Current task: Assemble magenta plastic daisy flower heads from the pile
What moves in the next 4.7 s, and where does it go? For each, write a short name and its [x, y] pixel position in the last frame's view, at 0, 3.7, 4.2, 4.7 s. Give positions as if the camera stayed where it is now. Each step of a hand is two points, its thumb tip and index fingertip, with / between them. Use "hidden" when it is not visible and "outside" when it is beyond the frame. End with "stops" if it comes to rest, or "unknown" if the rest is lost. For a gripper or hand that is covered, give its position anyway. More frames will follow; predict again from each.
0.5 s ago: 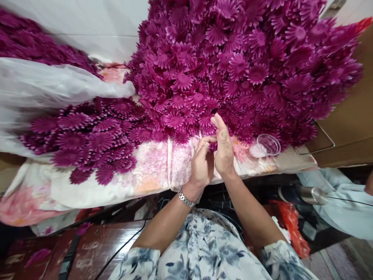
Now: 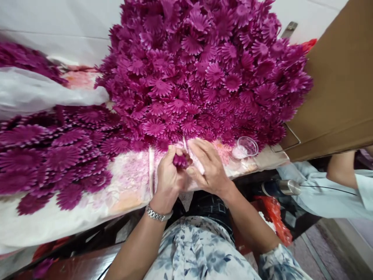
right hand: [189, 168]/[189, 142] [171, 185]/[167, 146] [165, 191]/[161, 149] [166, 181]/[166, 142]

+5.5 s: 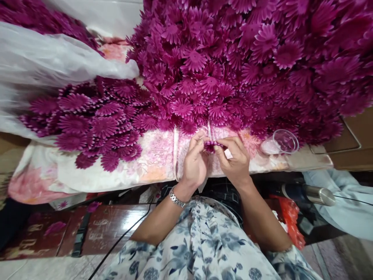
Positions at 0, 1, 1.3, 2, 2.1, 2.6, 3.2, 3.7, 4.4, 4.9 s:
stack of magenta daisy petal layers: [210, 146] [201, 154] [202, 157] [202, 157] [203, 157] [202, 155] [203, 157] [199, 155] [203, 149] [198, 152]
left hand: [203, 142]/[205, 135] [206, 159]/[207, 145] [208, 159]/[210, 146] [204, 153]/[205, 148] [204, 154]/[205, 148] [203, 152]/[204, 150] [200, 151]/[200, 151] [194, 148]/[197, 148] [189, 143]/[196, 146] [195, 147]/[195, 145]
right hand: [217, 147]/[214, 143] [205, 159]/[206, 158] [209, 155]/[210, 159] [202, 158]/[205, 159] [204, 156]/[206, 160] [208, 153]/[211, 150] [239, 132]/[239, 124] [263, 148]/[270, 147] [205, 181]/[196, 169] [206, 156]/[203, 150]

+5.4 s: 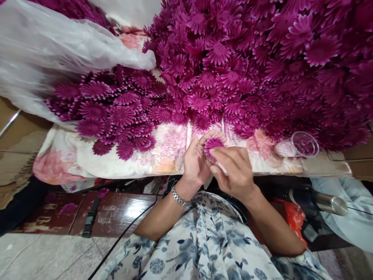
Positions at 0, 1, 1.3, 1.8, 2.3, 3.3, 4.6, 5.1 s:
stack of magenta daisy petal layers: [214, 148] [211, 151] [208, 151] [210, 152] [209, 152] [206, 156] [214, 156] [207, 149]
magenta daisy petal layer: hidden hidden hidden [225, 139] [218, 147] [223, 149] hidden hidden
left hand: [197, 136]/[215, 130] [214, 151]/[215, 137] [210, 148]/[210, 136] [208, 146]/[211, 139] [212, 146]/[212, 139] [216, 151]/[213, 150] [223, 145]/[221, 145] [212, 149]/[214, 136]
right hand: [210, 166]/[208, 150] [221, 146]/[216, 148] [239, 134]/[239, 126] [233, 137]/[229, 140] [222, 145]/[220, 144] [224, 149]/[222, 152] [238, 145]/[233, 139] [212, 157]/[212, 154]

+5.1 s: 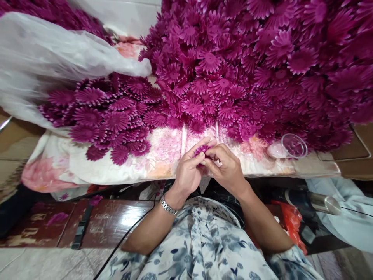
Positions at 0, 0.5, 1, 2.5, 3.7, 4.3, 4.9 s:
stack of magenta daisy petal layers: [202, 152] [204, 162] [205, 159] [203, 161] stops
left hand: [207, 153]/[209, 140] [201, 152]/[213, 147] [204, 155]/[209, 146] [204, 156]/[207, 146] [205, 159]/[208, 148] [201, 155]/[205, 146] [203, 156]/[205, 146]
right hand: [207, 160]/[207, 158] [206, 161]/[209, 163] [244, 129]/[247, 121] [230, 137]/[233, 126] [202, 159]/[202, 162] [214, 153]/[212, 145] [238, 132]/[233, 135]

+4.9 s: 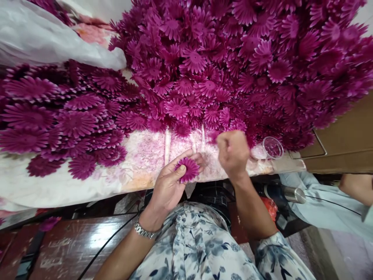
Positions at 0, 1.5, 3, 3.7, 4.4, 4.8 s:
stack of magenta daisy petal layers: [187, 170] [184, 166] [184, 167] [179, 164] [181, 166] [186, 164]
left hand: [190, 163]/[191, 152] [185, 164]/[188, 150] [182, 161]/[188, 150] [172, 152]/[181, 143] [174, 156]/[183, 150] [188, 164]/[189, 153]
right hand: [225, 136]/[220, 140] [214, 142]/[210, 142] [199, 156]/[196, 158] [174, 184]/[173, 185] [227, 126]/[226, 119] [233, 122]/[229, 119]

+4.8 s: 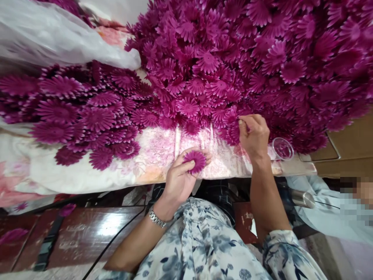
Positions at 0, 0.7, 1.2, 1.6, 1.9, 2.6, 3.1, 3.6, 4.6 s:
stack of magenta daisy petal layers: [195, 161] [194, 165] [195, 163] [196, 163] [198, 164] [191, 160] [190, 157] [195, 160] [188, 164]
left hand: [197, 161]/[198, 150] [199, 162]/[200, 161] [196, 159]/[201, 152] [197, 160]/[199, 158] [198, 159]/[201, 160] [190, 156]/[195, 148] [183, 151]/[191, 142] [192, 158]/[199, 148] [189, 156]/[194, 152]
right hand: [242, 122]/[238, 119] [198, 161]/[196, 163] [224, 143]/[221, 145] [206, 158]/[205, 155] [202, 160]/[200, 163] [195, 168]/[197, 150] [195, 167]/[197, 145] [193, 162]/[200, 161] [207, 156]/[206, 160]

